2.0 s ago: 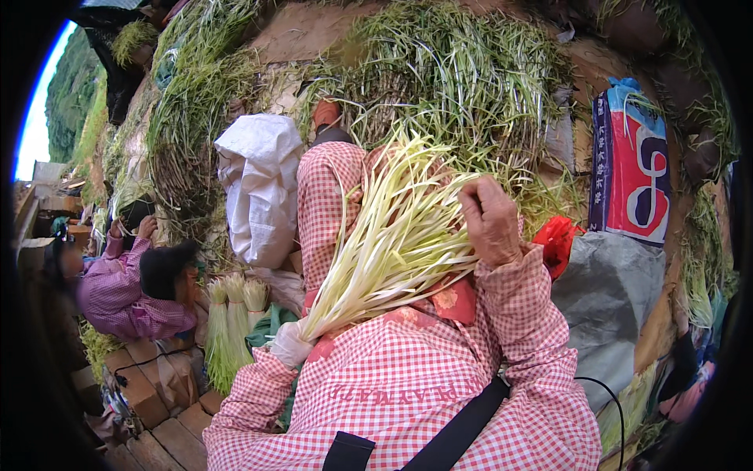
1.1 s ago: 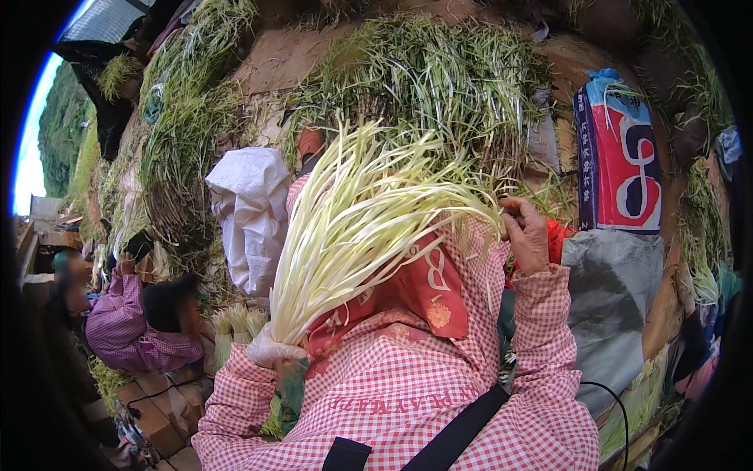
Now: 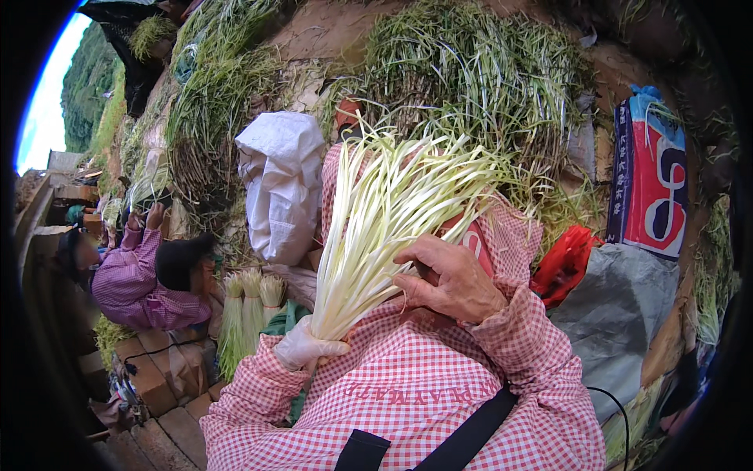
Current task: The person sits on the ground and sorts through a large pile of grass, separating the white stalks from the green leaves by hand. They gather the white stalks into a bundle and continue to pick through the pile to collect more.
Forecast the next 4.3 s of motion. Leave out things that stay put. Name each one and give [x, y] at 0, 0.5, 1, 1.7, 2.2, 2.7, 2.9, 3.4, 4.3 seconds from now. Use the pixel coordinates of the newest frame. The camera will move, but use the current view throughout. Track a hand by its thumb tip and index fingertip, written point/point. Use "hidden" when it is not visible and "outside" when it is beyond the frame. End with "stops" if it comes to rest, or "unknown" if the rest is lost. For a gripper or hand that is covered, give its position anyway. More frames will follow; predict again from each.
bundle of pale yellow-white stalks: [374, 230] [373, 226] [377, 224] [370, 237] [370, 240] [365, 242] [360, 247] [369, 247] [368, 245]
left hand: [350, 352]/[351, 331] [335, 350]/[337, 326] [315, 345]/[316, 332] [335, 340]/[335, 316] [332, 335]/[330, 319] [329, 336]/[325, 323] [333, 337]/[330, 323] [336, 336]/[332, 324] [338, 339]/[337, 325]
right hand: [401, 282]/[404, 260] [506, 191]/[501, 210] [547, 179]/[543, 166] [496, 227]/[502, 222] [494, 206]/[492, 199] [516, 194]/[520, 179] [472, 200]/[475, 181] [514, 207]/[517, 206] [522, 179]/[524, 179]

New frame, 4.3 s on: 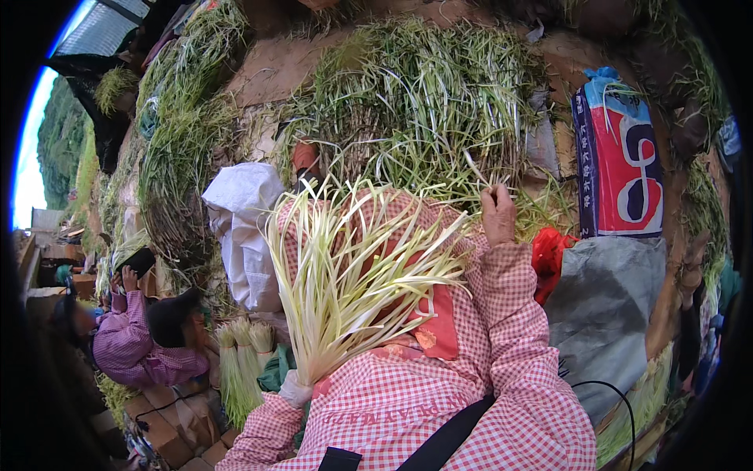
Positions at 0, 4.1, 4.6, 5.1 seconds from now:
right hand: [478, 196]/[480, 196] [464, 259]/[466, 246] [480, 250]/[484, 240] [484, 246]/[487, 243]

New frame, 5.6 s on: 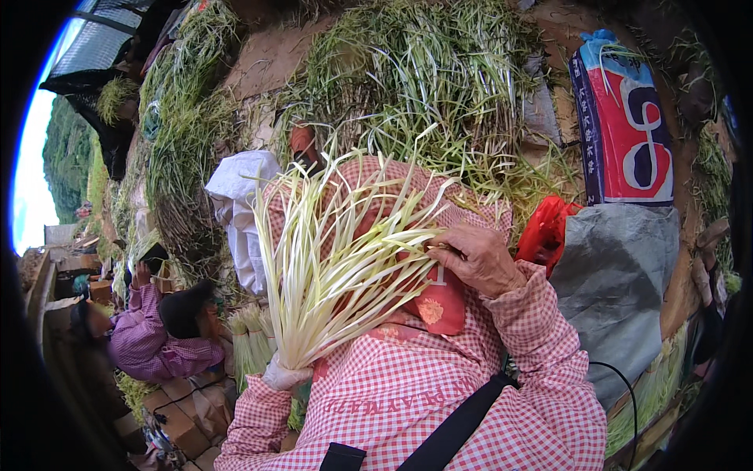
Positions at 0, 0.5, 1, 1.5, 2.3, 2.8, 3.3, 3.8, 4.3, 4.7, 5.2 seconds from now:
bundle of pale yellow-white stalks: [332, 268] [333, 269] [284, 193] [375, 253] [355, 256] [359, 260] [365, 261] [372, 261] [367, 268] [366, 272] [353, 273]
left hand: [315, 374]/[315, 347] [320, 381]/[321, 350] [276, 341]/[275, 304] [267, 316]/[260, 303] [270, 312]/[261, 305] [275, 313]/[268, 306] [277, 320]/[271, 314] [284, 324]/[277, 317] [284, 338]/[280, 335] [291, 339]/[287, 338] [273, 339]/[265, 338]
right hand: [437, 253]/[439, 243] [442, 254]/[441, 241] [478, 212]/[477, 197] [514, 216]/[509, 212] [411, 254]/[408, 236] [399, 228]/[410, 220] [461, 183]/[469, 188] [478, 146]/[477, 152] [446, 232]/[447, 217] [463, 232]/[465, 220] [418, 189]/[416, 172]

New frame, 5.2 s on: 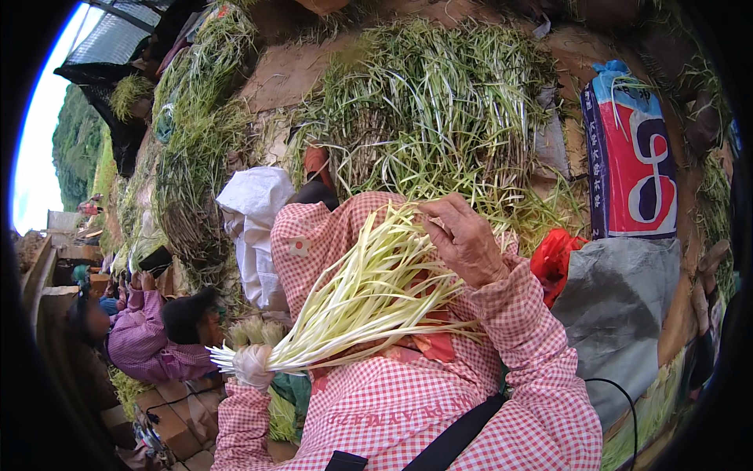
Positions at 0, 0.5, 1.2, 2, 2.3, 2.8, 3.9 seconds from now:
left hand: [277, 356]/[269, 354] [273, 353]/[267, 348] [275, 355]/[270, 352] [279, 357]/[275, 356] [288, 358]/[286, 359] [292, 364]/[291, 364] [302, 366]/[303, 365]
right hand: [428, 225]/[427, 208] [421, 232]/[422, 221] [373, 207]/[370, 194] [405, 206]/[400, 199] [432, 189]/[429, 195] [400, 239]/[407, 226] [457, 206]/[464, 210]

